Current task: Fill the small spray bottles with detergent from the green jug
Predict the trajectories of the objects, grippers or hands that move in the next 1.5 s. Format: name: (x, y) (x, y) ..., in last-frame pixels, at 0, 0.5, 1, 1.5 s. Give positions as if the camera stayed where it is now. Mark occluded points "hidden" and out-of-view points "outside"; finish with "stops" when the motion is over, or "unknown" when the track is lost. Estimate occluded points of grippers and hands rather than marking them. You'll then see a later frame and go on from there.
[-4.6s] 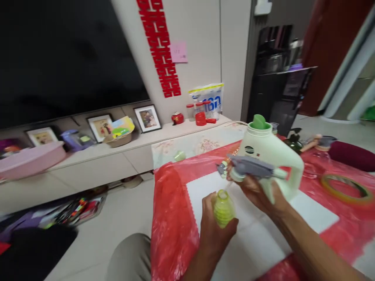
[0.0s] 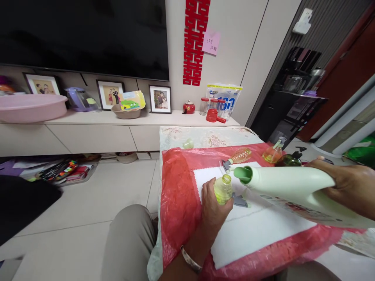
pale green detergent jug: (303, 192) (296, 188) (294, 185) (294, 184)

